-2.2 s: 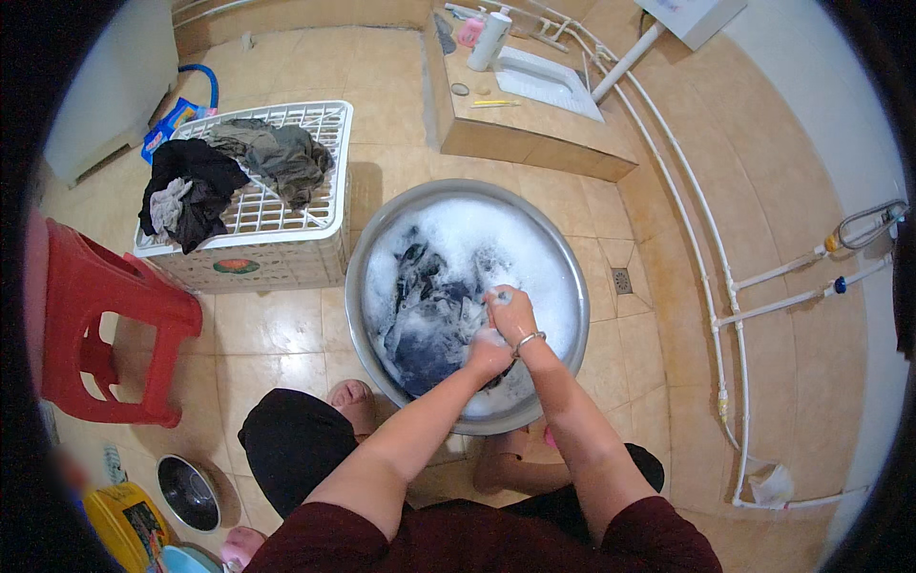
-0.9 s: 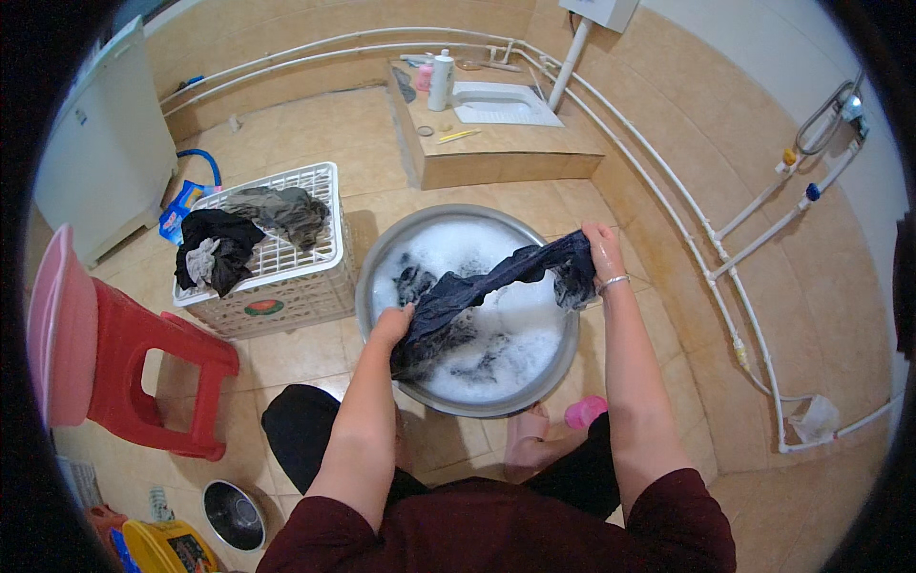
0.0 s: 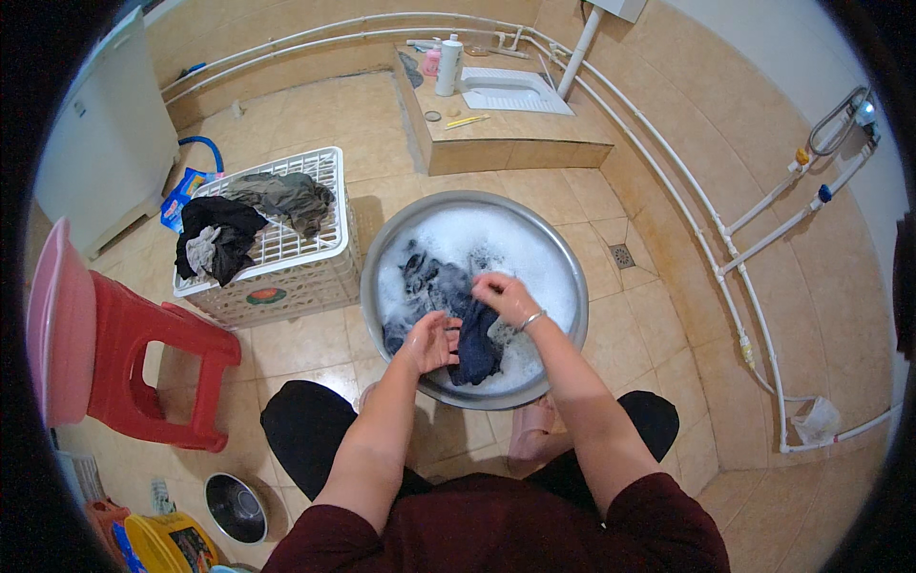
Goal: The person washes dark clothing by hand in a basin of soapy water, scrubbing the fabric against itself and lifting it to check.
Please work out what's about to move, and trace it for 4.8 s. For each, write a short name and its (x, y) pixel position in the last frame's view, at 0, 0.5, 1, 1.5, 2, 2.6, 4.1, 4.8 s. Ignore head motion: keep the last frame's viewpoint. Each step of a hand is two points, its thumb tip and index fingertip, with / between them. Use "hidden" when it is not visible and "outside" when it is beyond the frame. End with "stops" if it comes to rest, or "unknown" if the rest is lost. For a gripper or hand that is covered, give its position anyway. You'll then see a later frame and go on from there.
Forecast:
dark navy garment: (451, 318) (452, 326) (466, 321) (434, 334) (463, 324) (438, 327) (443, 318) (436, 320)
left hand: (445, 304)/(466, 324) (432, 291)/(462, 297) (472, 270)/(480, 275) (476, 286)/(487, 298) (480, 286)/(493, 306) (476, 282)/(490, 292) (499, 275)/(519, 287) (531, 311)/(524, 296)
right hand: (478, 293)/(480, 294) (470, 316)/(478, 317) (498, 269)/(514, 263) (478, 287)/(477, 300) (509, 254)/(512, 259) (493, 281)/(491, 295) (498, 271)/(513, 268) (483, 279)/(480, 286)

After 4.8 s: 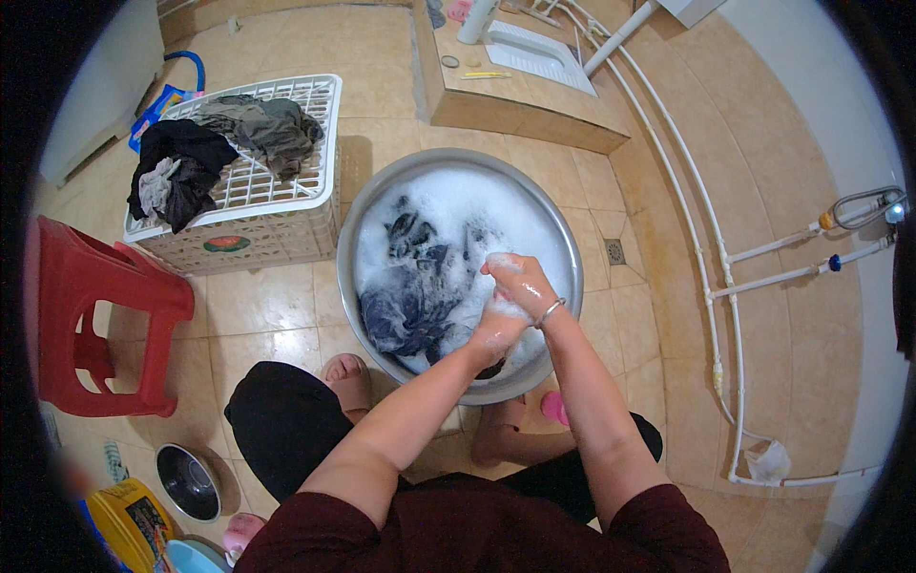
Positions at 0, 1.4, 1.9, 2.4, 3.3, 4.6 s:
dark navy garment: (426, 304) (509, 246) (575, 197) (526, 210) (449, 296) (449, 304)
left hand: (538, 313)/(531, 293) (485, 277)/(465, 244) (458, 185)/(461, 165) (490, 271)/(469, 257) (395, 253)/(382, 251) (439, 258)/(427, 262)
right hand: (491, 267)/(485, 274) (559, 216)/(571, 203) (710, 151)/(722, 142) (618, 154)/(620, 158) (516, 312)/(506, 334) (525, 310)/(534, 306)

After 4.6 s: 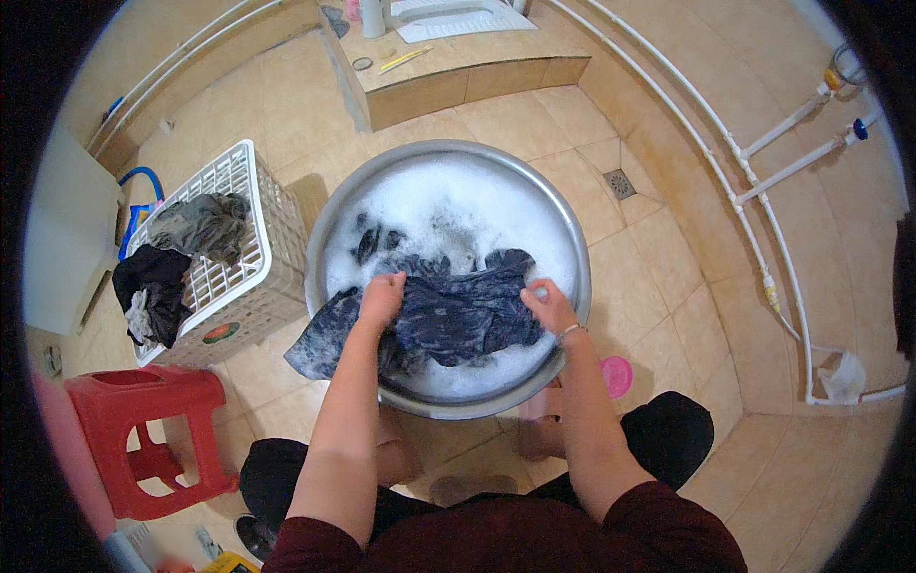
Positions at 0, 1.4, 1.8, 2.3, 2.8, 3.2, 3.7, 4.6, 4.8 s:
dark navy garment: (437, 315) (409, 319) (401, 316) (431, 308) (411, 319) (406, 321) (403, 324) (405, 317) (406, 317)
left hand: (409, 273)/(403, 279) (456, 267)/(458, 275) (462, 278)/(465, 282) (435, 263)/(455, 273) (461, 279)/(474, 284) (467, 269)/(475, 280) (452, 277)/(470, 288) (484, 277)/(492, 270) (492, 293)/(496, 285)
right hand: (520, 295)/(532, 285) (490, 274)/(501, 264) (451, 273)/(457, 277) (489, 274)/(497, 269) (475, 263)/(485, 277) (467, 269)/(480, 274) (460, 287)/(474, 286) (474, 252)/(487, 246) (469, 255)/(462, 248)

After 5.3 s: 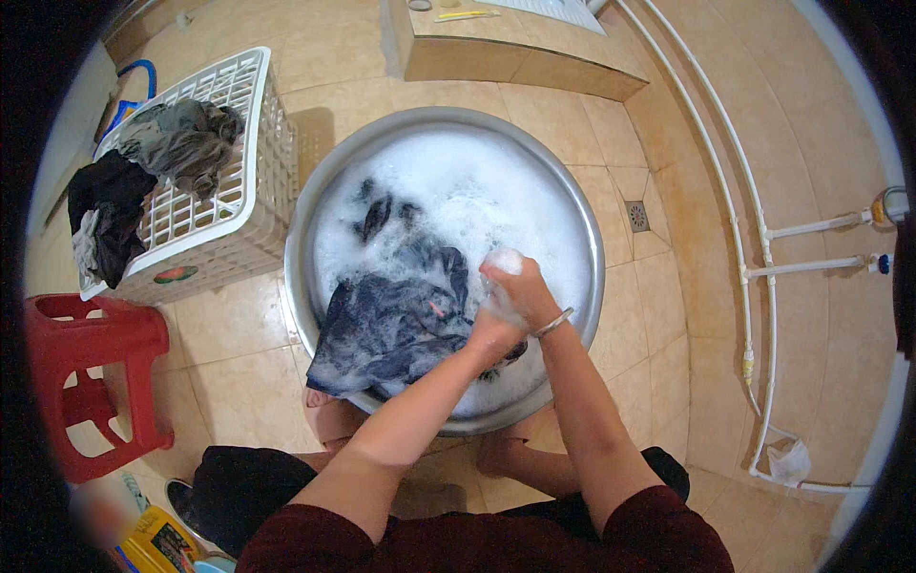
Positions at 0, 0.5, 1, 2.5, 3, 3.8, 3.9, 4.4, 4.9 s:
dark navy garment: (408, 324) (416, 310) (377, 310) (399, 334) (382, 339) (368, 371) (402, 361) (398, 368) (432, 349)
left hand: (529, 319)/(519, 304) (502, 294)/(487, 287) (462, 312)/(453, 311) (523, 334)/(514, 307) (514, 347)/(496, 322) (456, 314)/(478, 328) (479, 318)/(504, 334) (478, 348)/(487, 340) (456, 305)/(459, 307)
right hand: (487, 271)/(487, 270) (518, 278)/(519, 274) (490, 308)/(500, 305) (496, 263)/(473, 264) (488, 270)/(481, 286) (460, 315)/(467, 304) (503, 288)/(506, 283) (474, 326)/(472, 313) (536, 290)/(528, 304)

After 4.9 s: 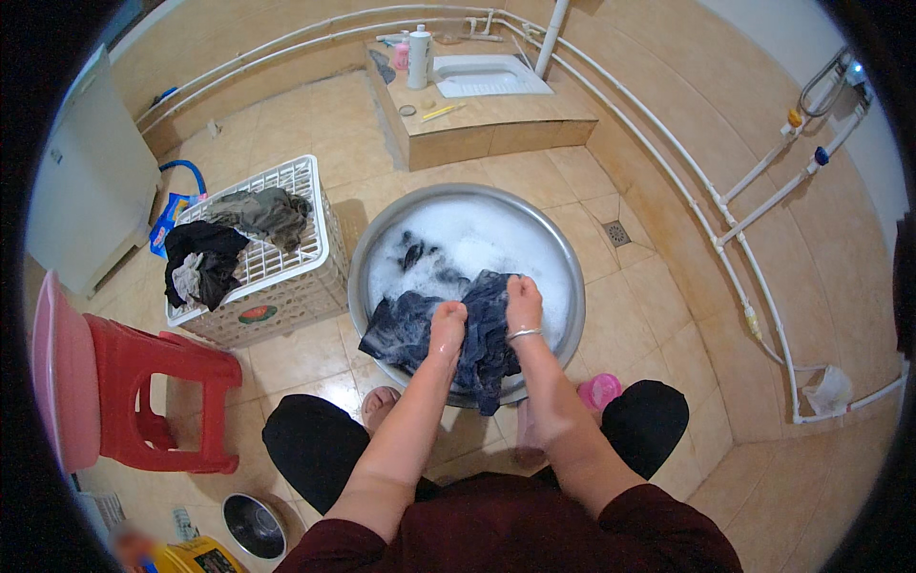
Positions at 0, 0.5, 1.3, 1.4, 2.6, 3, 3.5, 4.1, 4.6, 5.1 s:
dark navy garment: (455, 332) (445, 334) (443, 332) (435, 332) (454, 326) (433, 338) (437, 338) (430, 336) (433, 331) (430, 326)
left hand: (467, 302)/(470, 305) (440, 279)/(463, 290) (470, 293)/(478, 294) (477, 305)/(484, 309) (460, 280)/(466, 278) (476, 282)/(484, 285) (464, 280)/(477, 287) (458, 290)/(468, 294) (474, 277)/(490, 281) (522, 309)/(516, 295)
right hand: (513, 276)/(512, 289) (490, 283)/(487, 292) (492, 275)/(487, 296) (499, 276)/(483, 303) (501, 268)/(511, 256) (477, 280)/(480, 290) (474, 267)/(477, 274) (459, 290)/(466, 297) (473, 281)/(494, 271) (469, 271)/(462, 280)

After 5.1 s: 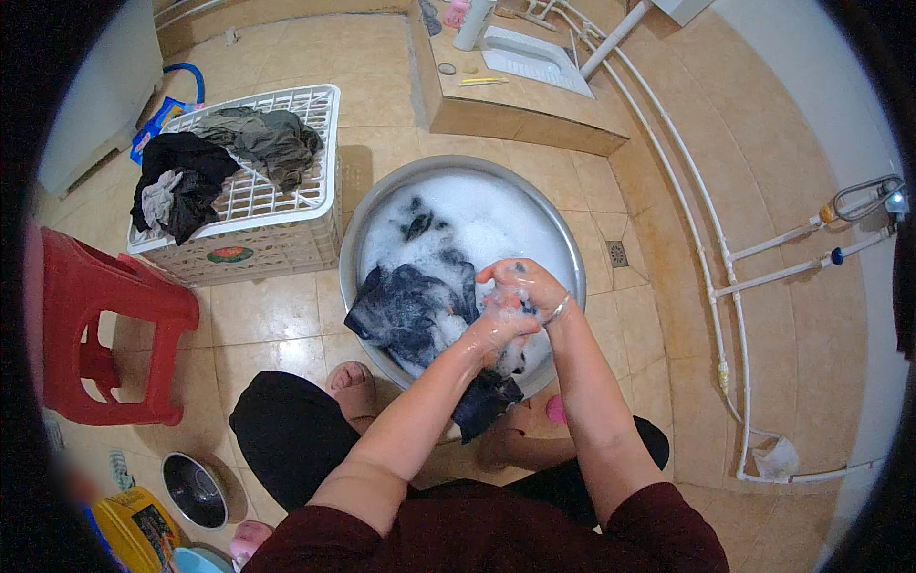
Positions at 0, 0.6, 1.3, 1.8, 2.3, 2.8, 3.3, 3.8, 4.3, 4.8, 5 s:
dark navy garment: (432, 318) (433, 325) (438, 320) (430, 317) (472, 311) (491, 279) (548, 164) (439, 242) stops
left hand: (537, 321)/(532, 304) (507, 339)/(497, 325) (480, 297)/(496, 298) (544, 342)/(536, 322) (460, 283)/(454, 291) (461, 260)/(461, 251) (490, 304)/(479, 278) (400, 280)/(435, 283) (422, 262)/(452, 265) (445, 279)/(458, 286) (431, 277)/(443, 284)
right hand: (496, 270)/(481, 275) (522, 238)/(516, 247) (511, 275)/(519, 282) (506, 288)/(517, 280) (567, 285)/(576, 233) (544, 239)/(558, 221) (683, 113)/(691, 100) (479, 175)/(480, 151) (468, 268)/(468, 277) (457, 266)/(459, 280) (435, 280)/(437, 289)

